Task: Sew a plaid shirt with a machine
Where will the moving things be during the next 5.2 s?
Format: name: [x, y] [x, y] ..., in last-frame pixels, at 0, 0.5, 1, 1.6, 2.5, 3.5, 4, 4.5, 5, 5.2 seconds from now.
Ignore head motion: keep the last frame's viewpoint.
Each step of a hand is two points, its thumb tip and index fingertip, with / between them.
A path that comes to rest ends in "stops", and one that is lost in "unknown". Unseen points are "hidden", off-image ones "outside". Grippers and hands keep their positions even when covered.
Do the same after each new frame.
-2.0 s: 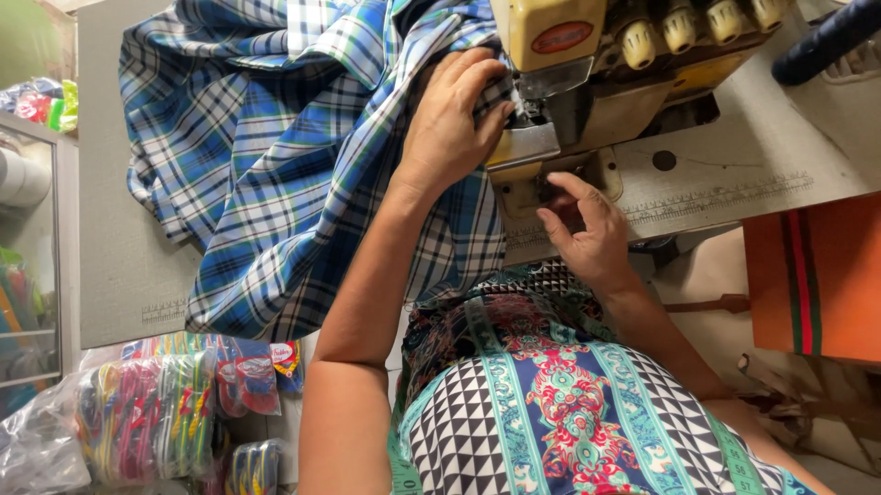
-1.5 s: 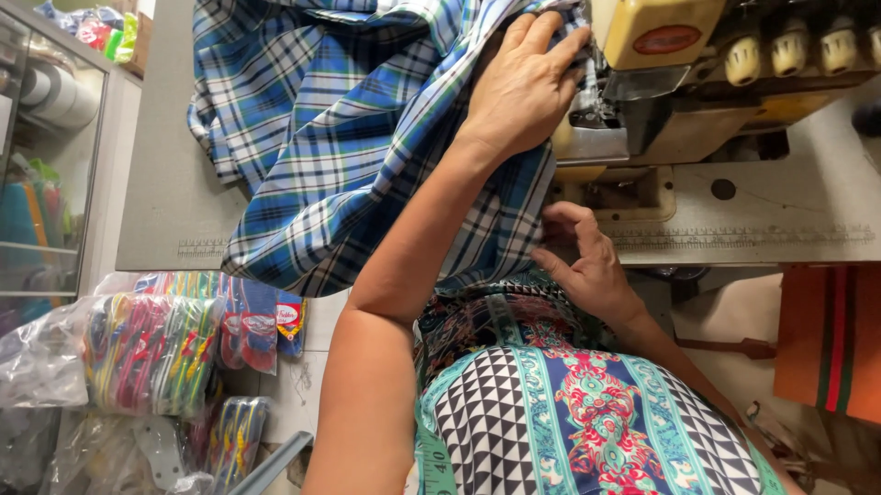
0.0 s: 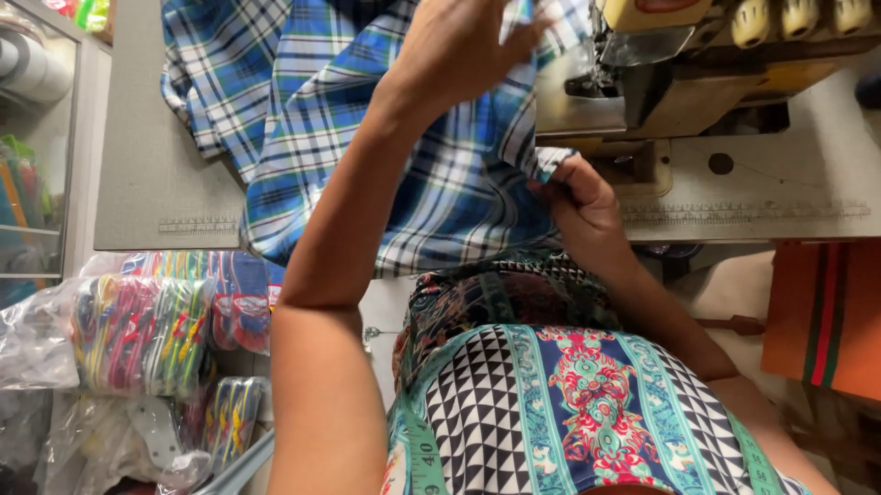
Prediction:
blue and white plaid shirt: [351, 103] [362, 127] [344, 118] [374, 98] [379, 94] [383, 84] [386, 84] [391, 74] stops
left hand: [554, 61]/[552, 43] [498, 54]/[484, 22] [517, 72]/[531, 63] [576, 142]/[595, 120] [596, 159]/[594, 98] [600, 143]/[593, 81] [587, 150]/[591, 102] [589, 123]/[588, 84] [593, 143]/[596, 101] [592, 133]/[594, 93]
right hand: [545, 188]/[537, 184] [511, 201]/[566, 115] [567, 173]/[583, 167] [522, 237]/[524, 218] [558, 276]/[550, 260] [549, 281]/[549, 256] [550, 279]/[545, 260] [563, 255]/[558, 238] [559, 250]/[565, 225] [555, 248]/[561, 230]

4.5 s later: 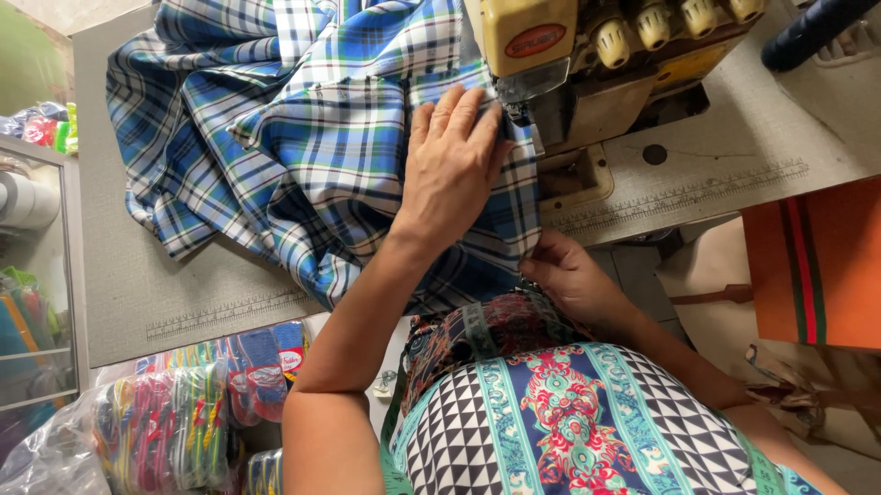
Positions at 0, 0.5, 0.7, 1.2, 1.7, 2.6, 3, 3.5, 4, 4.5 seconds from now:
blue and white plaid shirt: [314, 143] [313, 140] [311, 141] [312, 136] [314, 127] [316, 149] [328, 147] [338, 181] [344, 173] [322, 166]
left hand: [508, 142]/[496, 109] [514, 161]/[504, 124] [511, 152]/[501, 117] [513, 165]/[506, 139] [507, 150]/[504, 136] [485, 131]/[476, 106] [244, 136]/[204, 71] [329, 285]/[329, 279] [326, 141]/[316, 102] [418, 208]/[399, 146]
right hand: [519, 268]/[512, 252] [518, 263]/[516, 238] [515, 260]/[515, 243] [520, 249]/[523, 234] [512, 248]/[509, 238] [515, 242]/[502, 219] [522, 263]/[508, 245] [560, 261]/[544, 243] [568, 273]/[542, 255] [539, 297]/[517, 265]

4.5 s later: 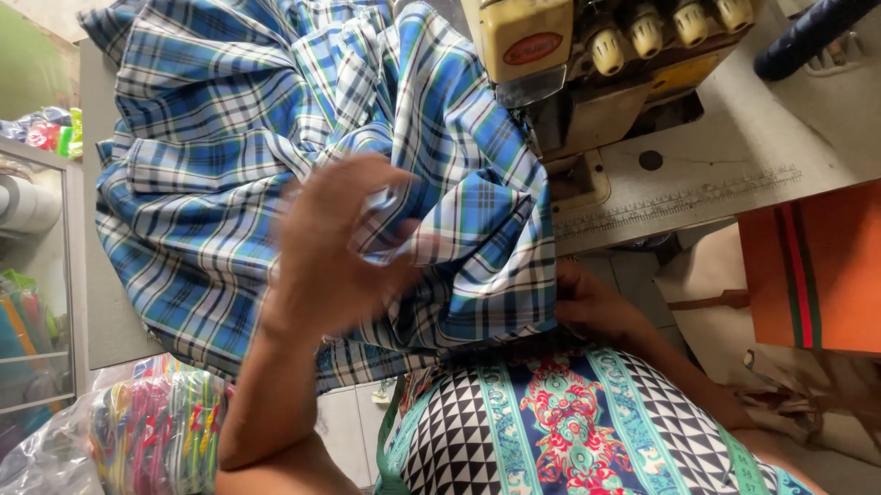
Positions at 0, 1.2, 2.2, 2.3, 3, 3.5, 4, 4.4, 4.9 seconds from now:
blue and white plaid shirt: [328, 186] [317, 195] [302, 184] [303, 179] [302, 178] [300, 173] [300, 175] [295, 184] [307, 189]
left hand: [423, 231]/[406, 171] [507, 209]/[502, 166] [479, 137]/[477, 96] [478, 130]/[475, 90] [495, 197]/[480, 165] [487, 165]/[475, 134] [408, 164]/[385, 127] [360, 222]/[313, 189] [173, 180]/[168, 153]
right hand: [542, 316]/[519, 284] [547, 319]/[534, 303] [525, 268]/[514, 253] [524, 262]/[513, 246] [517, 261]/[513, 244] [507, 229]/[509, 217] [505, 226]/[514, 212] [474, 265]/[452, 260] [529, 284]/[526, 256]

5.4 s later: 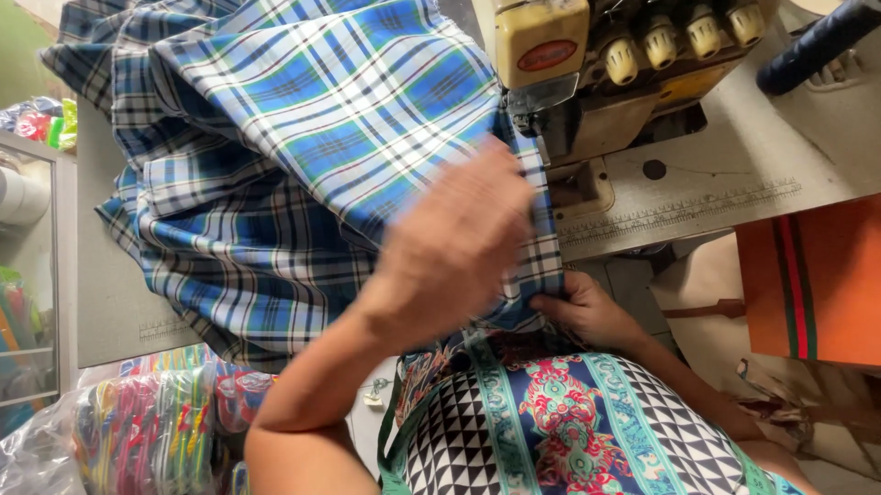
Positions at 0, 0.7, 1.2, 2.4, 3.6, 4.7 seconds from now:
blue and white plaid shirt: [319, 173] [321, 174] [315, 168] [306, 164] [307, 156] [311, 178]
left hand: [490, 207]/[498, 165] [521, 197]/[509, 152] [508, 172]/[498, 125] [523, 189]/[509, 158] [363, 178]/[344, 138] [529, 184]/[515, 154]
right hand: [534, 305]/[524, 300] [546, 291]/[531, 283] [534, 276]/[525, 271] [528, 261]/[524, 247] [488, 258]/[482, 247] [537, 289]/[533, 268]

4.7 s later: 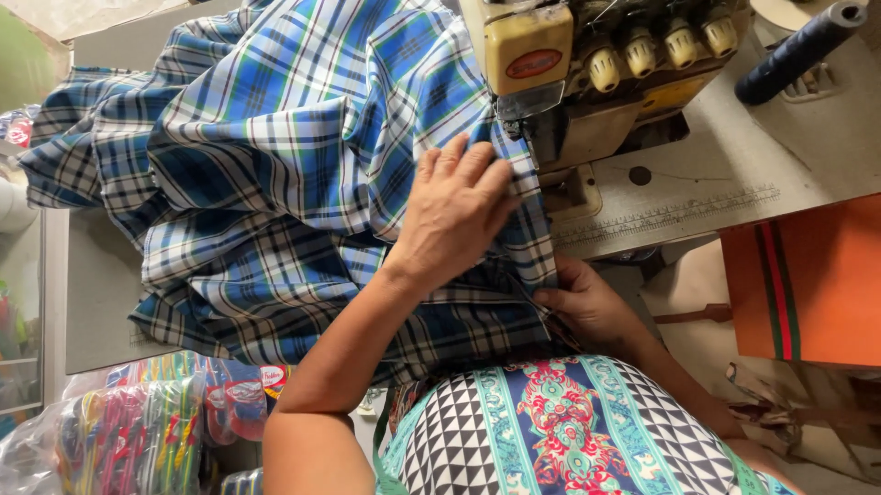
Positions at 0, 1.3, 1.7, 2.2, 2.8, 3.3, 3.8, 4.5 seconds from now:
left hand: [521, 199]/[507, 169] [466, 110]/[451, 99] [457, 261]/[448, 233] [455, 201]/[445, 213] [478, 234]/[477, 226] [495, 226]/[494, 224] [484, 221]/[481, 222] [438, 226]/[435, 231]
right hand: [530, 301]/[526, 280] [528, 212]/[526, 180] [519, 227]/[521, 213] [514, 222]/[520, 211] [511, 221]/[519, 211] [510, 225]/[519, 215] [509, 224]/[517, 215] [520, 226]/[521, 202]

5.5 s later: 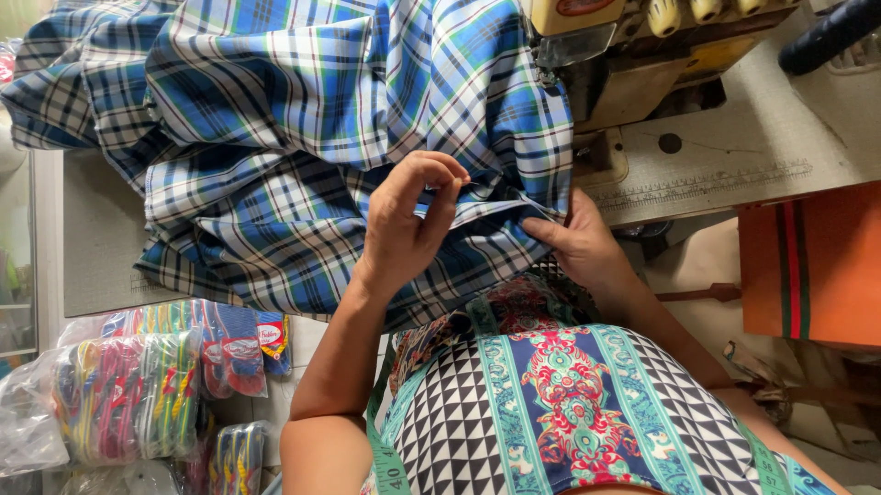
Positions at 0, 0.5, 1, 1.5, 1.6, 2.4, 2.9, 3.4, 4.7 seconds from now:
left hand: [459, 184]/[460, 189] [495, 173]/[491, 167] [401, 149]/[403, 147] [376, 203]/[371, 208] [377, 213]/[371, 215] [410, 178]/[406, 179] [418, 144]/[417, 145] [377, 166]/[382, 169] [452, 179]/[452, 187]
right hand: [521, 222]/[528, 193] [517, 210]/[517, 187] [537, 224]/[531, 216] [487, 199]/[518, 235] [494, 205]/[504, 218] [497, 230]/[499, 194] [497, 210]/[497, 183] [491, 198]/[484, 179] [504, 190]/[496, 172]

